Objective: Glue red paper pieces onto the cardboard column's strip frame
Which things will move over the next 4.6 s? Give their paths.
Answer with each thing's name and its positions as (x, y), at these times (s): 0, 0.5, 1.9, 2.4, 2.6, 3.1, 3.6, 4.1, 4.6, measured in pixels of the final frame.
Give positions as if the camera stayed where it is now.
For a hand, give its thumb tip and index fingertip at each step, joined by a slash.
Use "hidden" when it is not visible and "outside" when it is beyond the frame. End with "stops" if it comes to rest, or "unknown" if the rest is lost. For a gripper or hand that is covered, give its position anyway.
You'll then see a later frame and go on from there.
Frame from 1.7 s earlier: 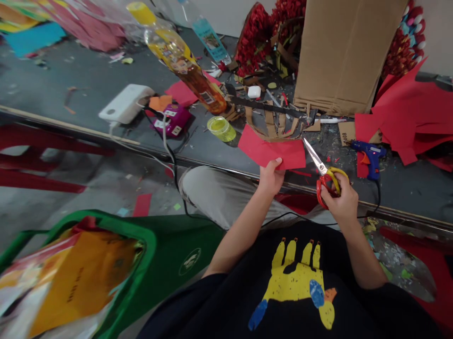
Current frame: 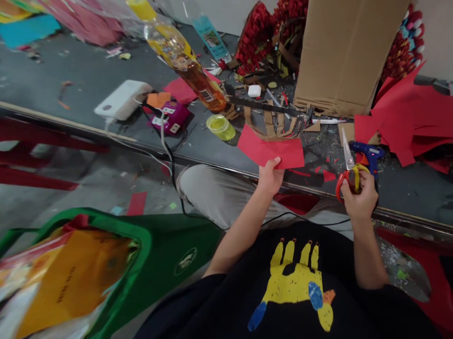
scissors with red and yellow handles: (351, 168) (343, 173) (341, 178) (343, 179) (345, 179) (341, 181) (342, 181) (346, 180) (351, 181)
left hand: (280, 156)/(272, 145) (281, 156)/(272, 145) (281, 156)/(273, 149) (280, 154)/(274, 147) (282, 155)/(273, 147) (280, 155)/(273, 151) (280, 156)/(273, 154) (279, 157)/(272, 156) (281, 156)/(273, 152)
right hand: (342, 181)/(355, 173) (337, 183)/(349, 174) (335, 188)/(346, 177) (339, 191)/(350, 179) (340, 191)/(352, 179) (339, 189)/(349, 181) (338, 190)/(351, 181) (341, 192)/(355, 180) (344, 193)/(358, 180)

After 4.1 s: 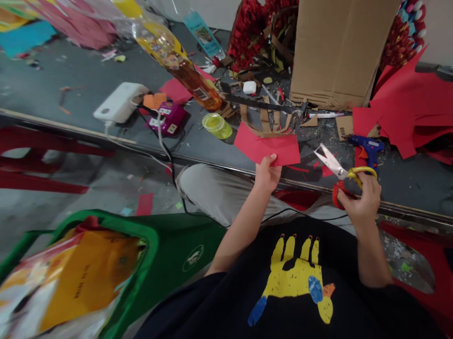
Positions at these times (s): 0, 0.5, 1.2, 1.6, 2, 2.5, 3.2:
cardboard strip frame covered with red paper: (268, 139) (270, 139) (272, 124) stops
scissors with red and yellow handles: (345, 174) (349, 175) (356, 176) (354, 180) (387, 174) (387, 185) (371, 175)
left hand: (276, 154)/(268, 152) (277, 151)/(270, 148) (289, 166)/(293, 157) (282, 161)/(285, 160) (279, 148)/(280, 149) stops
right hand: (339, 186)/(353, 173) (342, 187)/(357, 174) (348, 190)/(360, 176) (347, 194)/(357, 180) (375, 190)/(366, 177) (405, 223)/(353, 188) (400, 211)/(344, 180)

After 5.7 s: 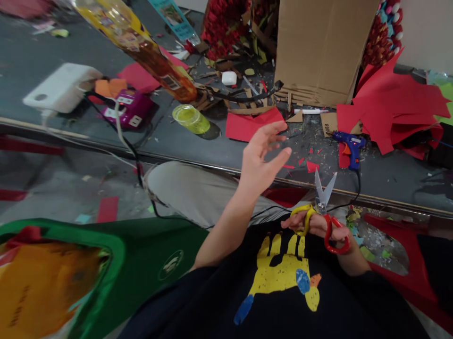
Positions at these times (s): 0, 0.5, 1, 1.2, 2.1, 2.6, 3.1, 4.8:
cardboard strip frame covered with red paper: (253, 119) (253, 119) (253, 119) (253, 119) (253, 119) (257, 113) (252, 100) hidden
scissors with red and yellow handles: (322, 207) (313, 215) (327, 199) (333, 191) (319, 160) (320, 160) (313, 151) (327, 165)
left hand: (291, 149)/(290, 137) (325, 186)/(325, 190) (259, 132)/(271, 150) (216, 149)/(207, 148) (269, 139)/(264, 120) (269, 134)/(262, 117) (260, 113)/(263, 105) unknown

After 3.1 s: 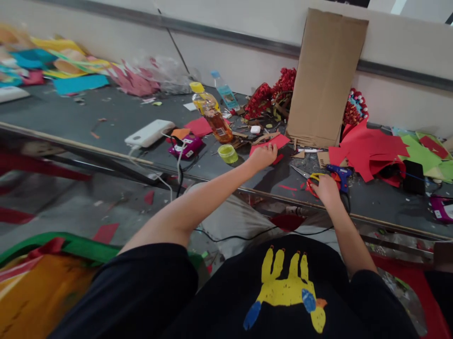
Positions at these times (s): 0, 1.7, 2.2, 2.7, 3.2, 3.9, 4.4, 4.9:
cardboard strip frame covered with red paper: (270, 144) hidden (282, 137) (296, 141) (301, 142) (301, 140) (306, 141) (305, 141)
right hand: (309, 181)/(314, 178) (356, 181)/(350, 182) (353, 184)/(352, 182) (357, 185)/(352, 185) (360, 186)/(355, 185) (306, 189)/(308, 175) (306, 190)/(313, 169) (308, 191)/(311, 180)

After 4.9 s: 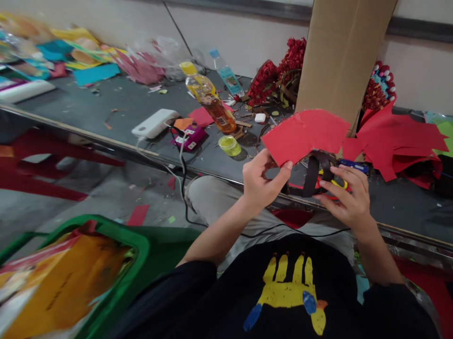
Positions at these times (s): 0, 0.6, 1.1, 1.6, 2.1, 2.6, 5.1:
cardboard strip frame covered with red paper: (308, 143) (307, 144) (307, 145) (307, 147) (304, 146) (309, 144) (274, 143)
left hand: (290, 162)/(286, 158) (292, 171)/(287, 167) (294, 171)/(290, 170) (300, 165)/(297, 165) (295, 158)/(292, 156) (302, 157)/(296, 157) (269, 151)/(269, 162)
right hand: (317, 194)/(320, 184) (324, 180)/(327, 176) (325, 174)/(324, 172) (322, 166)/(321, 167) (334, 163)/(331, 166) (325, 161)/(321, 159) unknown

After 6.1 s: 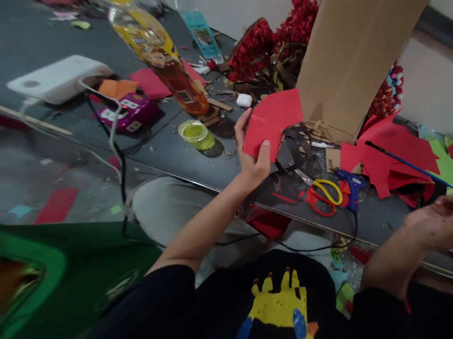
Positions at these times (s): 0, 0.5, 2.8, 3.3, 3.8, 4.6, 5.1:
cardboard strip frame covered with red paper: (275, 124) (294, 116) (295, 121) (294, 118) stops
thin blue paintbrush: (412, 167) (380, 142) (438, 214) (432, 211) (439, 210) (433, 212) (444, 224)
left hand: (267, 141)/(255, 117) (284, 121)/(278, 109) (288, 128)/(281, 116) (286, 123)/(281, 128) (285, 124)/(280, 124) unknown
right hand: outside (413, 143)/(407, 151) (450, 221)/(439, 213) (443, 222)/(428, 217) (443, 215)/(441, 214) (447, 225)/(435, 220) outside

